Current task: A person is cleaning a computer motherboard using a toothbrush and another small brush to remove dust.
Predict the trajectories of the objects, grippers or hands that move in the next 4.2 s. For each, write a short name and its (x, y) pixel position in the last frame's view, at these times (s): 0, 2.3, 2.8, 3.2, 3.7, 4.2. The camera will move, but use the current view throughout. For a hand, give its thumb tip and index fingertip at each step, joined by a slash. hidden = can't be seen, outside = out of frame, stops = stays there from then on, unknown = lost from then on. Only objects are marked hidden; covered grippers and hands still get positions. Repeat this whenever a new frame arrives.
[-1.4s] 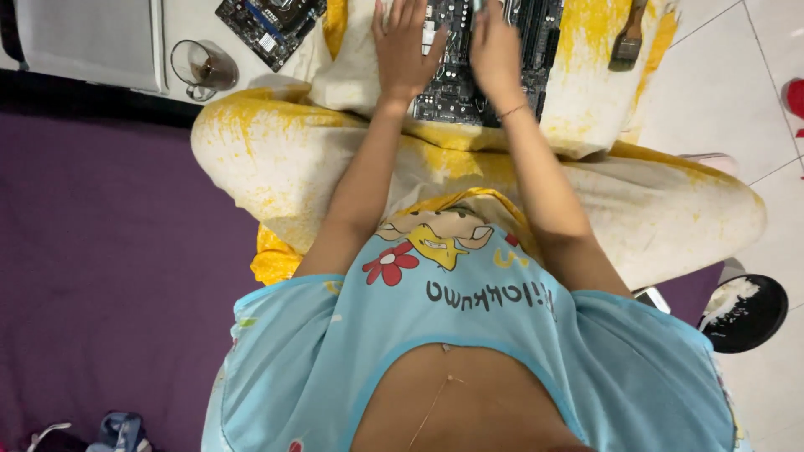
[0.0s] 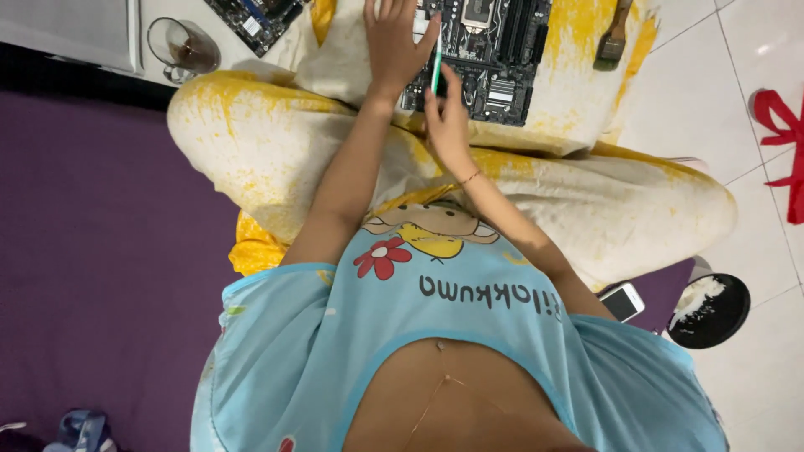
green and white toothbrush: (437, 63) (488, 91) (446, 115) (477, 105) (464, 100) (470, 101)
right hand: (427, 94)/(442, 66) (481, 127)/(480, 117) (451, 142)/(445, 143) (459, 133)/(452, 139) (447, 127)/(435, 132) (452, 128)/(443, 132)

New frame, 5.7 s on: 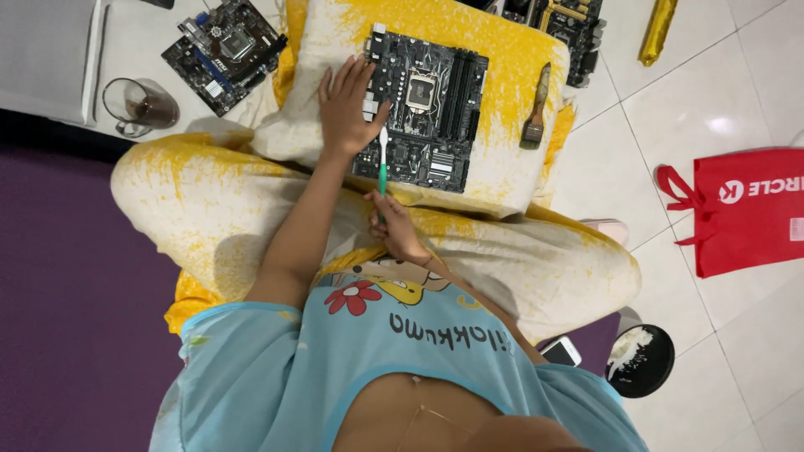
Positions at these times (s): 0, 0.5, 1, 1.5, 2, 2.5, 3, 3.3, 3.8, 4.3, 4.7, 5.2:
green and white toothbrush: (383, 171) (417, 168) (387, 171) (382, 172) (393, 173) (398, 178) (394, 180) stops
right hand: (383, 194)/(371, 199) (398, 190)/(387, 195) (386, 194)/(374, 198) (382, 195)/(371, 201) (385, 197)/(374, 206) (388, 202)/(378, 211) (386, 204)/(376, 212) (381, 207)/(369, 214) stops

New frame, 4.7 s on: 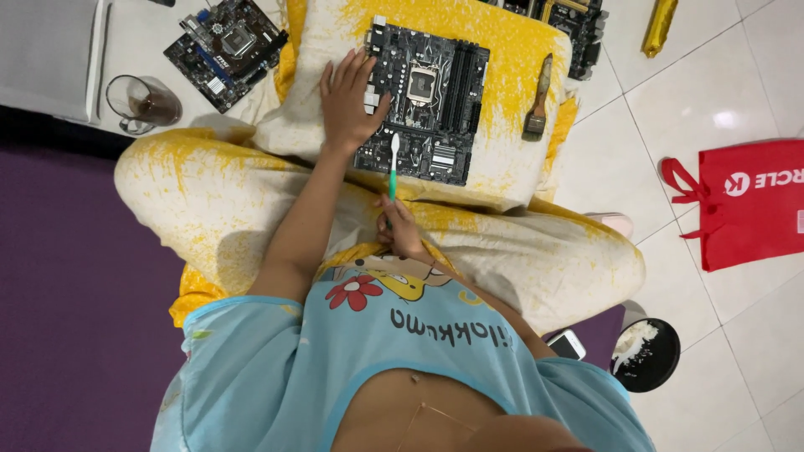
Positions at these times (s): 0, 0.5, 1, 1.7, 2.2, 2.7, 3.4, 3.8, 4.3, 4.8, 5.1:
green and white toothbrush: (393, 176) (390, 176) (392, 176) (384, 170) (422, 153) (412, 156) (384, 164) (426, 155) (391, 160) (406, 159) (385, 166)
right hand: (384, 199)/(375, 208) (381, 202)/(372, 210) (386, 198)/(375, 208) (385, 192)/(374, 201) (411, 178)/(396, 184) (404, 181)/(392, 190) (385, 188)/(373, 198) (416, 178)/(403, 185) (393, 186)/(380, 193) (400, 184)/(387, 192) (387, 189)/(377, 199)

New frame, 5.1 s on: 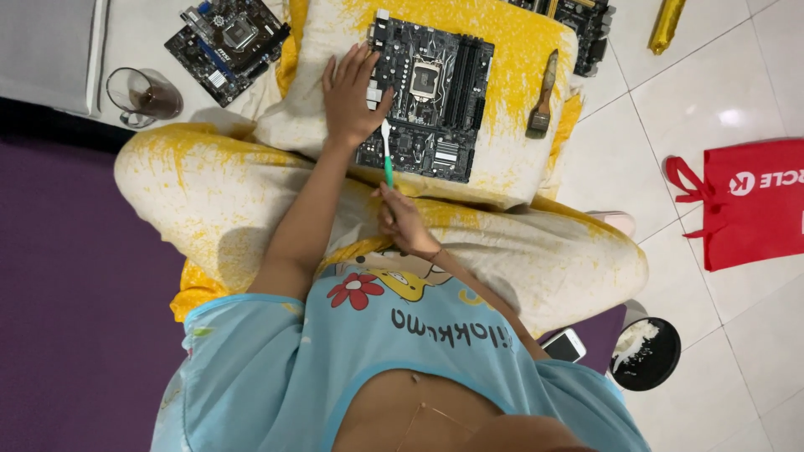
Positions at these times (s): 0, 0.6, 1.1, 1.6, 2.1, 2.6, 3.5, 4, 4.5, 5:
green and white toothbrush: (388, 162) (433, 152) (427, 154) (394, 157) (399, 157) (432, 150) (397, 159) (387, 163) (419, 153) (429, 153)
right hand: (390, 186)/(380, 196) (421, 176)/(406, 182) (413, 179)/(399, 187) (396, 182)/(383, 191) (398, 182)/(387, 191) (416, 175)/(404, 183) (396, 183)/(384, 196) (387, 188)/(377, 200) (405, 179)/(393, 188) (413, 177)/(402, 188)

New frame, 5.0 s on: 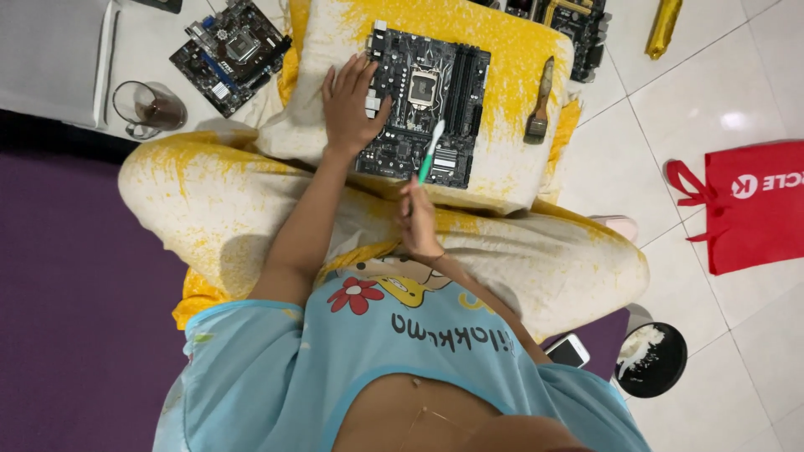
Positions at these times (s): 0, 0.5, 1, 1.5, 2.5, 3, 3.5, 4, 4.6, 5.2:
green and white toothbrush: (427, 159) (392, 169) (387, 169) (426, 159) (402, 166) (383, 173) (390, 166) (419, 158) (421, 160) (384, 171)
right hand: (412, 183)/(401, 194) (390, 193)/(384, 206) (389, 191)/(380, 205) (409, 184)/(397, 195) (396, 191)/(391, 204) (383, 196)/(380, 214) (392, 191)/(387, 208) (406, 186)/(397, 196) (410, 184)/(400, 198) (382, 196)/(376, 213)

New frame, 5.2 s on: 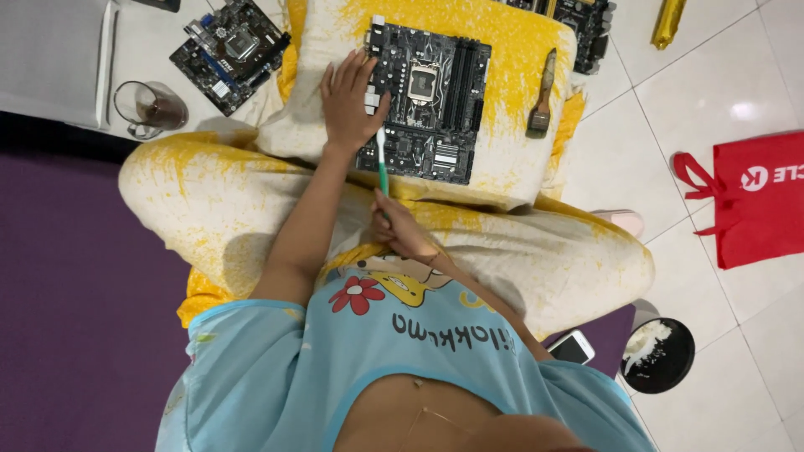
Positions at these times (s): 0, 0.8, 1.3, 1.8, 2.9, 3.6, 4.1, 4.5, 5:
green and white toothbrush: (383, 169) (396, 164) (384, 166) (399, 163) (393, 169) (394, 167) (396, 162) (398, 159) (424, 153)
right hand: (381, 195)/(376, 212) (393, 189)/(390, 207) (386, 189)/(382, 208) (394, 187)/(390, 206) (388, 192)/(388, 215) (390, 191)/(388, 209) (394, 185)/(391, 204) (395, 184)/(394, 206) (409, 178)/(403, 199)

